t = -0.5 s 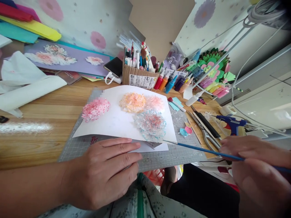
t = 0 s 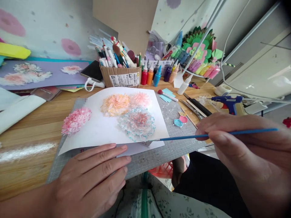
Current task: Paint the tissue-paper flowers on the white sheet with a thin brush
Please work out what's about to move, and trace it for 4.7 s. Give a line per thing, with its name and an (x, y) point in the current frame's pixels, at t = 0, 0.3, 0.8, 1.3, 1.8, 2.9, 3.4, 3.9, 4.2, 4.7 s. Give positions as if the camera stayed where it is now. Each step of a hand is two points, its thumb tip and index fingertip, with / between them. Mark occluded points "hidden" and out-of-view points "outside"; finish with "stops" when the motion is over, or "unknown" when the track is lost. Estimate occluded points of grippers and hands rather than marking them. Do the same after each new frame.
thin blue paintbrush: (213, 135) (207, 130) (196, 126) (197, 122) (195, 124) (194, 127) (210, 113) (233, 117) (214, 137) (204, 136)
right hand: (210, 131)/(209, 133) (203, 127)/(205, 128) (195, 120)/(197, 123) (196, 115)/(199, 119) (199, 116)/(200, 119) (202, 116)/(202, 119) (213, 109)/(213, 112) (236, 112)/(235, 113) (222, 134)/(222, 133) (208, 132)/(207, 132)

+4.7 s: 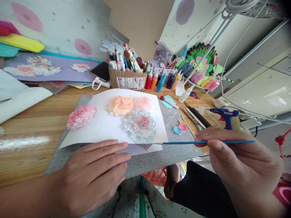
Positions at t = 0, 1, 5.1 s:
left hand: (119, 172)/(129, 170) (119, 172)/(129, 170) (109, 147)/(113, 151)

